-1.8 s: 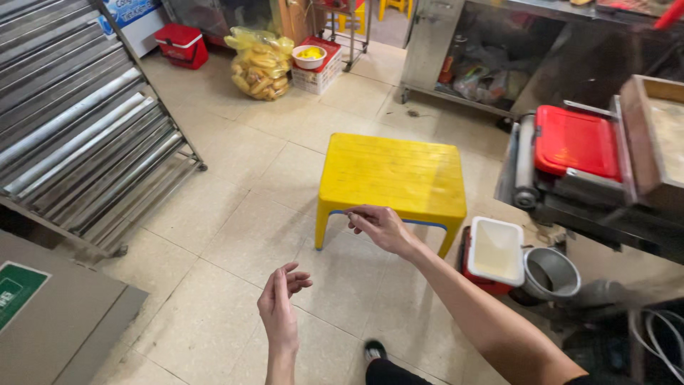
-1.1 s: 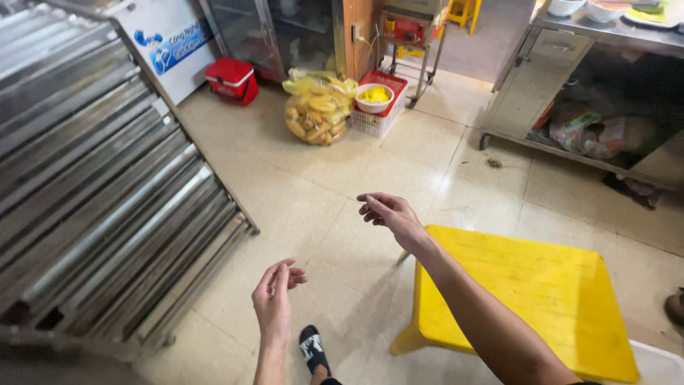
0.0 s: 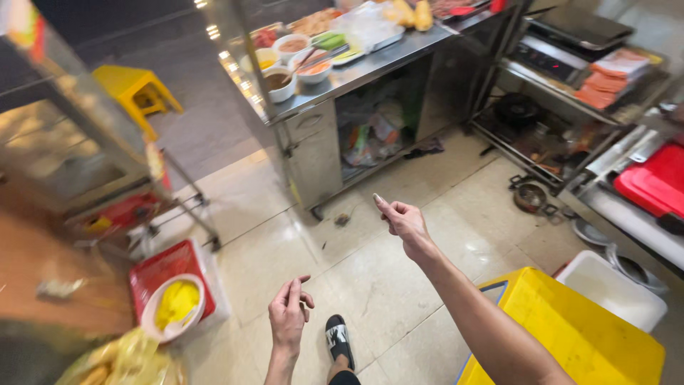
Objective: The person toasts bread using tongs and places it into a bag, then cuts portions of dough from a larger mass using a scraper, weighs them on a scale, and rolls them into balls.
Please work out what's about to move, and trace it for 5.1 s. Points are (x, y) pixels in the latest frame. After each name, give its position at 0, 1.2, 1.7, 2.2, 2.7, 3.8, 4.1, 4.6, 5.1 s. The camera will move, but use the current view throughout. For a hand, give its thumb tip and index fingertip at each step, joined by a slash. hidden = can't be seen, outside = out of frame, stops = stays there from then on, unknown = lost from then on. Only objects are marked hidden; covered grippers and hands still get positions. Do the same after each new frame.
orange and white paper bag: (613, 64) (613, 64) (613, 64) (541, 84) (530, 68) (390, 79) (339, 98) (360, 97) (430, 69)
metal tongs: (324, 57) (324, 57) (324, 57) (324, 57) (324, 57) (324, 57) (278, 0) (294, 5) outside
left hand: (296, 280)/(310, 278) (438, 3)/(441, 10) outside outside outside outside/(376, 8) (334, 21)/(331, 27) (349, 14)/(346, 20) outside
right hand: (378, 199)/(386, 219) outside/(494, 3) (552, 10)/(549, 17) (551, 28)/(562, 37) outside outside (298, 5)/outside (315, 2)/(311, 4) outside

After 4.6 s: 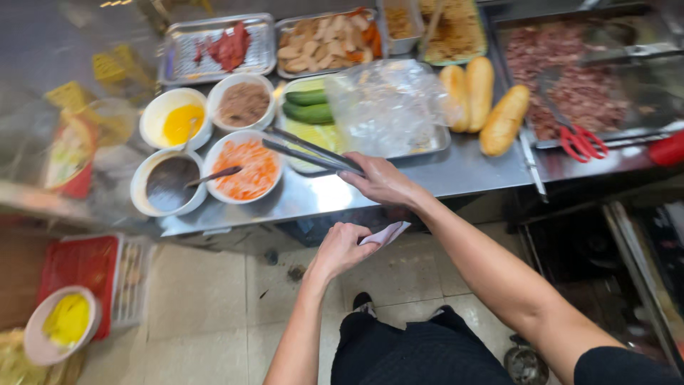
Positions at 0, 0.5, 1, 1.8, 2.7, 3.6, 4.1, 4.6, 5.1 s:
orange and white paper bag: (385, 234) (576, 247) (654, 219) (664, 215) outside outside outside (634, 203) (646, 216)
metal tongs: (312, 153) outside outside outside outside outside outside outside outside
left hand: (379, 243)/(373, 240) (569, 243)/(569, 233) (668, 204)/(680, 200) (666, 198)/(678, 191) outside outside outside (678, 187)/(673, 186) (672, 210)/(667, 202)
right hand: (344, 176)/(346, 159) (656, 217)/(646, 209) outside (675, 287)/(657, 278) outside outside outside (679, 317)/(670, 319) outside

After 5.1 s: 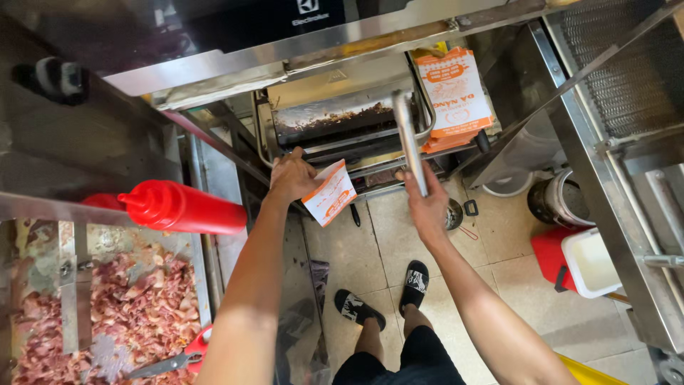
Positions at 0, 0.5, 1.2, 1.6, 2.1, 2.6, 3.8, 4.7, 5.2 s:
orange and white paper bag: (330, 194) (322, 193) (325, 192) (320, 193) (320, 189) (320, 182) (321, 176) (297, 91) (294, 120)
metal tongs: (409, 141) (355, 121) (362, 111) (360, 113) (370, 110) (399, 126) (370, 164) (371, 140) (369, 134)
sandwich press lid: (340, 107) (341, 111) (330, 115) (329, 108) (347, 106) (347, 108) (350, 110) (351, 94) (352, 84)
toasted bread roll: hidden hidden hidden hidden hidden hidden hidden (350, 98) (355, 113)
left hand: (326, 185)/(316, 181) (318, 184)/(314, 181) (316, 184)/(307, 176) (314, 185)/(308, 181) (319, 185)/(313, 179) (316, 187)/(312, 180) (327, 170)/(303, 172) (302, 78)/(289, 87) (288, 103)/(281, 103)
right hand: (408, 172)/(420, 157) (362, 151)/(369, 139) (377, 142)/(384, 129) (375, 143)/(384, 131) (378, 139)/(385, 129) (391, 161)/(400, 152) (349, 153)/(334, 147) (384, 160)/(379, 161) (383, 159)/(383, 152)

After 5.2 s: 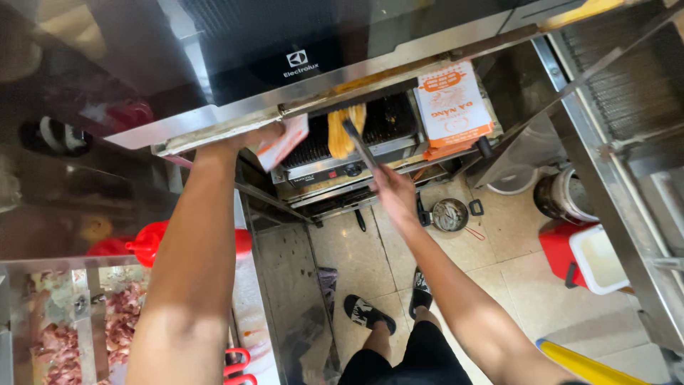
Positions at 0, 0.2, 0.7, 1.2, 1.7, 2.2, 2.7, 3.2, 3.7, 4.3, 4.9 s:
orange and white paper bag: (283, 142) (302, 205) (315, 209) outside outside outside outside outside outside outside outside
metal tongs: (361, 148) (418, 222) (444, 222) (316, 303) outside outside (181, 358) outside stops
sandwich press lid: (342, 98) (337, 118) (329, 121) (334, 111) stops
toasted bread roll: (345, 129) (375, 190) (389, 206) (246, 361) outside outside outside outside hidden hidden hidden
left hand: (276, 126)/(269, 126) (298, 187)/(297, 183) (309, 205)/(302, 200) outside outside outside outside outside outside outside outside
right hand: (376, 173)/(376, 166) (441, 239)/(435, 228) (491, 236)/(476, 227) (360, 279)/(335, 277) outside outside (201, 349)/(184, 336) outside outside outside outside

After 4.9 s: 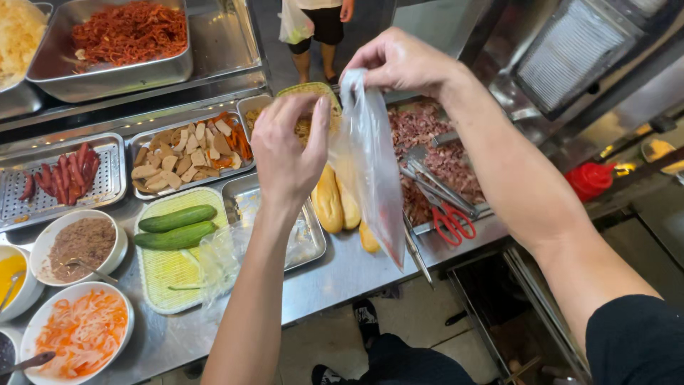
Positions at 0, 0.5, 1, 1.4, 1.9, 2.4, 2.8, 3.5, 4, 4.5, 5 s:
orange and white paper bag: (379, 192) (313, 23) (322, 70) (338, 22) hidden hidden hidden hidden hidden hidden hidden
clear plastic carrier bag: (372, 171) (312, 32) (317, 64) (341, 26) hidden hidden hidden hidden hidden hidden hidden
left hand: (324, 104)/(317, 100) (301, 181)/(302, 184) (299, 179)/(299, 181) (291, 184)/(297, 184) (32, 364)/(72, 339) unknown
right hand: (353, 85)/(346, 81) outside (323, 5)/(325, 4) (349, 4)/outside (184, 252)/(179, 252) unknown

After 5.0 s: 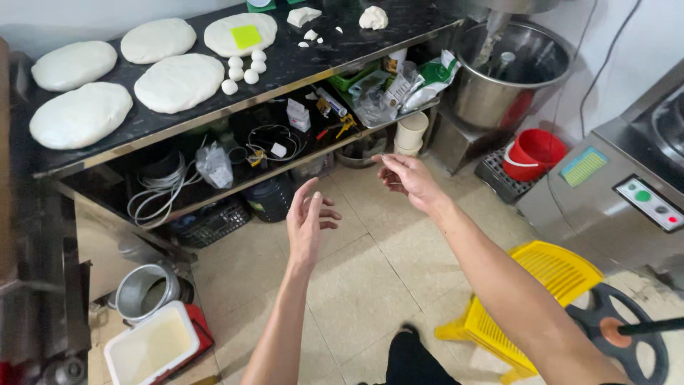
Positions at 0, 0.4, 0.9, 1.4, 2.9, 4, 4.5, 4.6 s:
lime green dough scraper: (246, 36) (246, 36) (246, 36) (229, 75) (366, 56) (350, 78) (342, 82) (342, 84)
left hand: (317, 196)/(316, 179) (277, 75)/(276, 68) (241, 24)/(234, 32) (223, 16)/(209, 21) outside (319, 21)/(314, 16) (309, 13)/(302, 12) (317, 9)/(312, 8)
right hand: (386, 159)/(375, 160) (329, 55)/(322, 62) (275, 12)/(272, 21) (243, 7)/(248, 15) outside outside outside outside/(336, 1)

